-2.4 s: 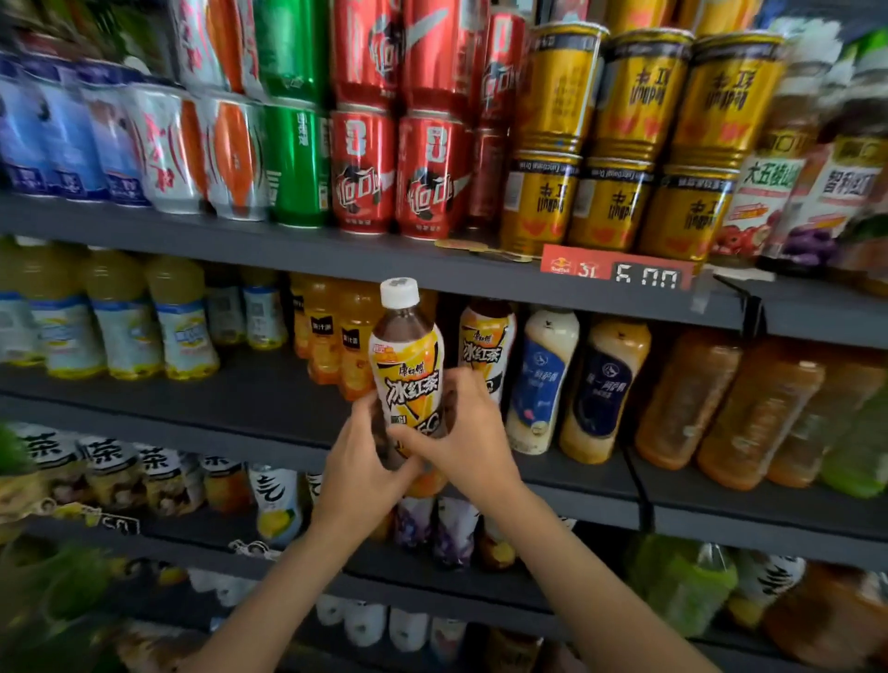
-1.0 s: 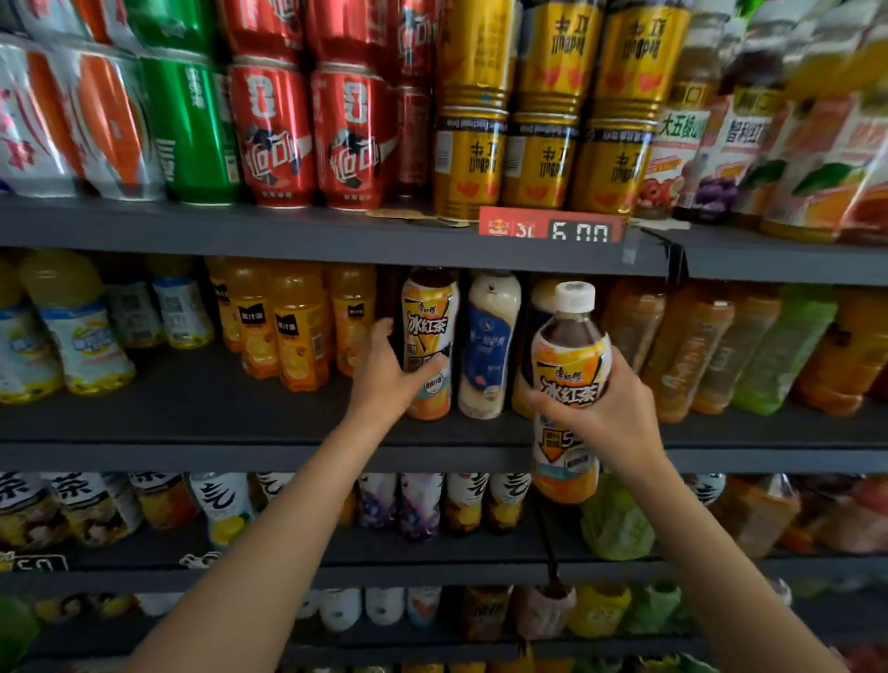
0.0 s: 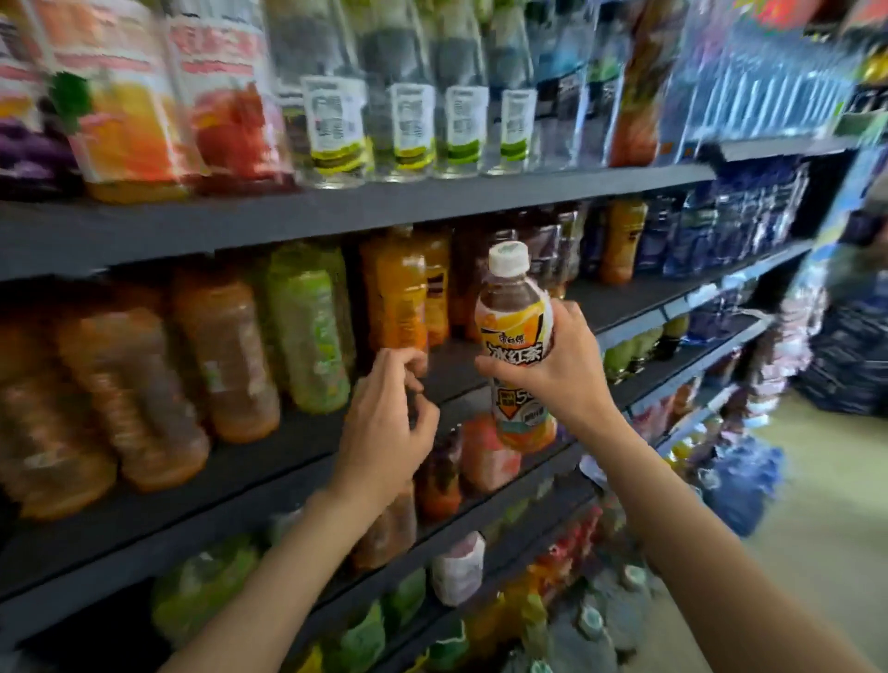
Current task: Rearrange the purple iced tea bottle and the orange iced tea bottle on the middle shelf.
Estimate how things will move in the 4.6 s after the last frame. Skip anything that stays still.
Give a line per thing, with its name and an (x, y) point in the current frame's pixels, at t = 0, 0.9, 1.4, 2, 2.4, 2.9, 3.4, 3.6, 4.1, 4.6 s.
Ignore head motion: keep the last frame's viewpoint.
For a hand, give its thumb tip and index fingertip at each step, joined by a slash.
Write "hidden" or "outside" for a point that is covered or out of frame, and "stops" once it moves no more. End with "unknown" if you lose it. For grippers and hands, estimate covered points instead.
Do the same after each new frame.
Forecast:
orange iced tea bottle with white cap: (516, 347) (591, 254) (587, 245) stops
orange iced tea bottle with white cap: hidden hidden hidden outside outside outside (476, 344) (641, 313) (640, 256) (595, 257)
left hand: (422, 396)/(429, 360) (575, 304)/(576, 279) (522, 320)/(522, 295) outside outside outside (487, 394)/(435, 359) (665, 352)/(605, 316) (651, 286)/(624, 256) (619, 263)/(586, 254)
right hand: (474, 359)/(512, 314) (586, 255)/(606, 246) (598, 266)/(604, 253) (11, 472)/outside (46, 481)/(7, 503) outside (450, 414)/(434, 349) (618, 340)/(614, 309) (640, 277)/(632, 243) (637, 260)/(631, 262)

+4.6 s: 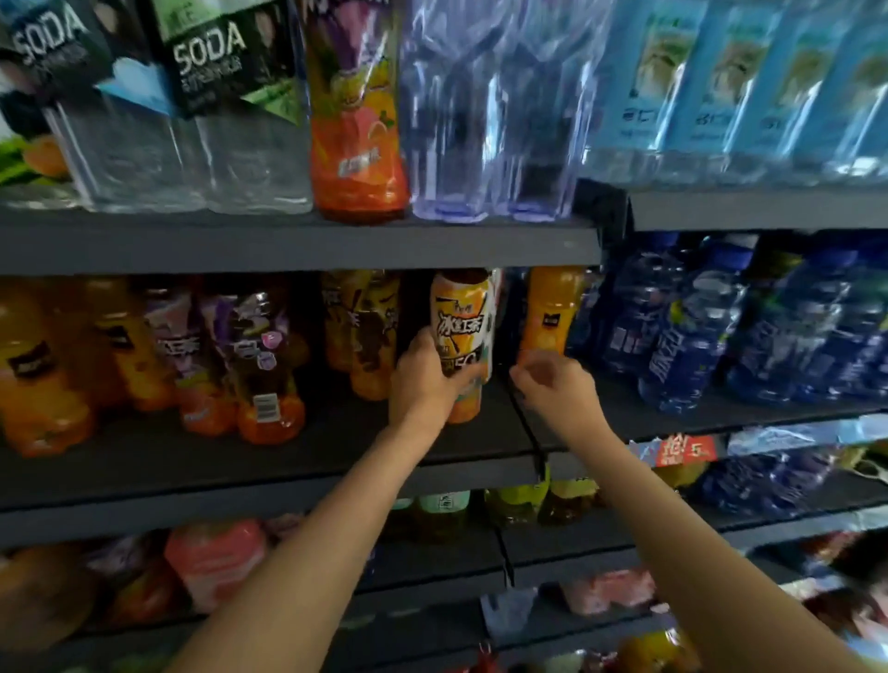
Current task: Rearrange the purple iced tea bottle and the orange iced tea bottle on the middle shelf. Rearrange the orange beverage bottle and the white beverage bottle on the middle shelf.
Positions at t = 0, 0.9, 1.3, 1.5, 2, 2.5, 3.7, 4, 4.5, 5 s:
orange iced tea bottle with white cap: (459, 340) (431, 325) (428, 332) stops
orange juice bottle: (551, 316) (547, 317) (416, 394) (159, 419) (98, 365) (95, 343) (95, 343) (95, 343) (95, 343) hidden
orange juice bottle: (33, 368) (33, 368) (33, 368) (33, 368) (33, 368) (33, 368) (33, 368) (32, 367) outside outside
left hand: (480, 362)/(441, 334) (447, 367)/(447, 371) (287, 398)/(285, 376) outside outside outside outside outside outside outside
right hand: (511, 367)/(516, 364) (517, 336)/(553, 323) (373, 451)/(418, 394) (103, 499)/(162, 428) (28, 402)/(130, 377) outside outside outside/(31, 347) outside outside

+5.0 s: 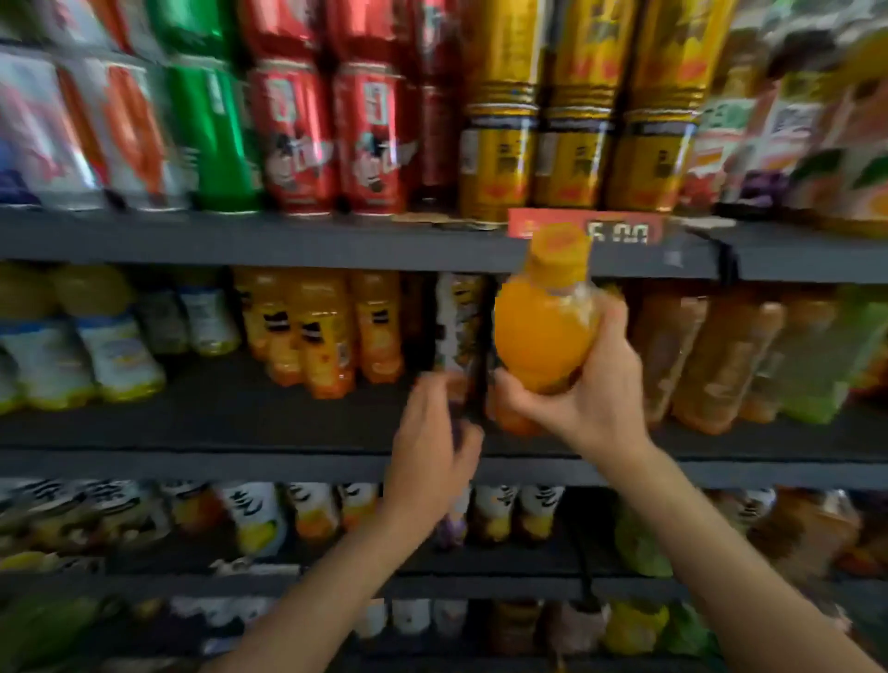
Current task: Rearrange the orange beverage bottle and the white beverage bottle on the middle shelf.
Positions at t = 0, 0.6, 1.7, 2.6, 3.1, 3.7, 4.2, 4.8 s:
orange juice bottle: hidden hidden outside (846, 401) (328, 364) (261, 342) stops
orange juice bottle: (541, 330) (374, 343) hidden (363, 336) stops
left hand: (472, 414)/(467, 378) (282, 427)/(274, 388) (812, 425)/(811, 383) outside/(870, 377) (358, 405)/(323, 363) (264, 360)/(219, 329) (536, 375)/(538, 343) (472, 325)/(437, 308)
right hand: (486, 372)/(561, 286) (342, 335)/(408, 298) outside (823, 455)/(821, 393) (336, 411)/(347, 403) (356, 403)/(355, 390) (640, 357)/(645, 357) (694, 393)/(700, 392)

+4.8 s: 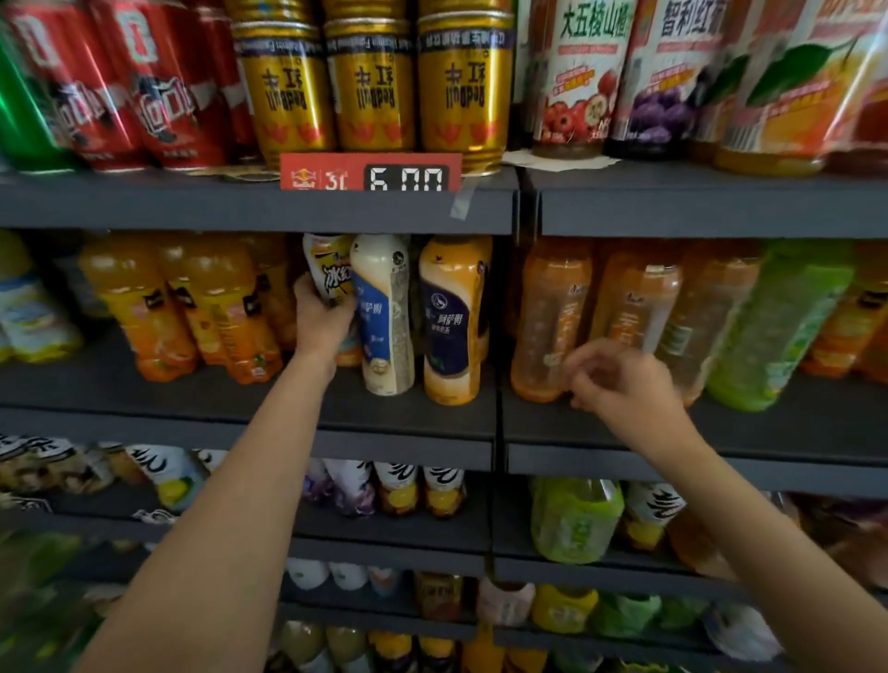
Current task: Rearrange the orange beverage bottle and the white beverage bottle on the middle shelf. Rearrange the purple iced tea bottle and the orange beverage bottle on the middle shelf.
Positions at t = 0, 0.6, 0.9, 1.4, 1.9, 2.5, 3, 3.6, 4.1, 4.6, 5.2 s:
orange iced tea bottle with white cap: (333, 291) (292, 318) (266, 325) (438, 372) outside outside outside outside stops
left hand: (353, 291)/(322, 272) (311, 336)/(283, 310) (283, 353)/(257, 318) (436, 437)/(418, 369) outside outside outside outside outside outside (684, 430)/(723, 401)
right hand: (567, 373)/(561, 372) (386, 394)/(378, 397) (346, 397)/(334, 399) (414, 454)/(429, 367) outside outside outside outside outside outside outside

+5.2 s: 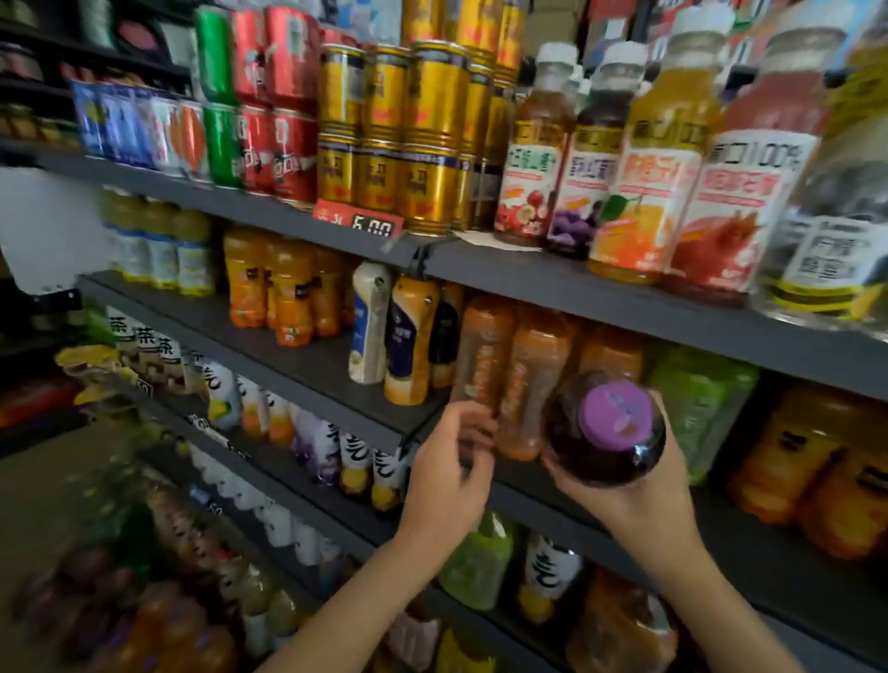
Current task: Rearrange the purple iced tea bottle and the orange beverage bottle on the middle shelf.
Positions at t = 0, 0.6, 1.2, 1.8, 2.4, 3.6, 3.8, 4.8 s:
orange juice bottle: (784, 455) (784, 455) (784, 455) (784, 455) (789, 449) (671, 459) (536, 387) (262, 288)
purple iced tea bottle: (605, 430) (456, 351) outside outside outside hidden hidden hidden
left hand: (486, 440)/(499, 416) (418, 380)/(420, 356) (770, 542)/(817, 527) outside (855, 526)/(815, 480) (725, 525)/(686, 476) (590, 432)/(573, 400) (265, 306)/(245, 290)
right hand: (542, 468)/(586, 376) (427, 377)/(470, 338) outside outside outside (799, 462)/(803, 450) (642, 416)/(641, 394) (304, 330)/(309, 313)

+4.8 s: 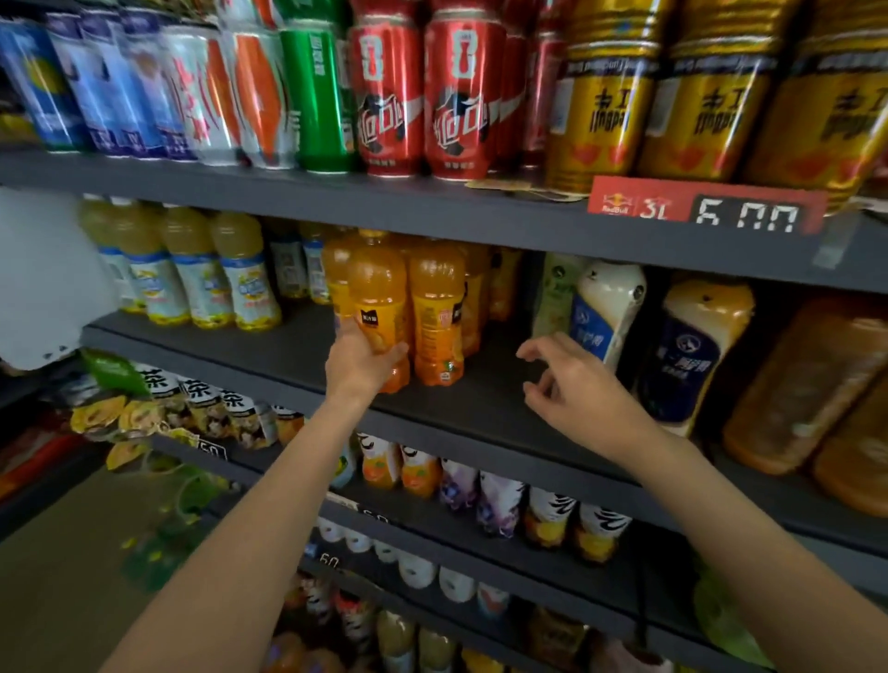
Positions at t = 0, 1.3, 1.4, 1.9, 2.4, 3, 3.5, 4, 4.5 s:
orange juice bottle: (379, 311) hidden hidden hidden (390, 330) stops
orange juice bottle: hidden outside outside outside (396, 354) (298, 294) (296, 291) (296, 291) hidden
left hand: (405, 340)/(363, 319) outside outside outside (438, 398)/(382, 356) (321, 299)/(304, 291) (311, 351)/(287, 321) (499, 363)/(510, 324) outside
right hand: (519, 380)/(512, 351) outside outside outside (483, 410)/(492, 344) (460, 365)/(461, 336) (453, 373)/(452, 353) (651, 448)/(647, 424) outside

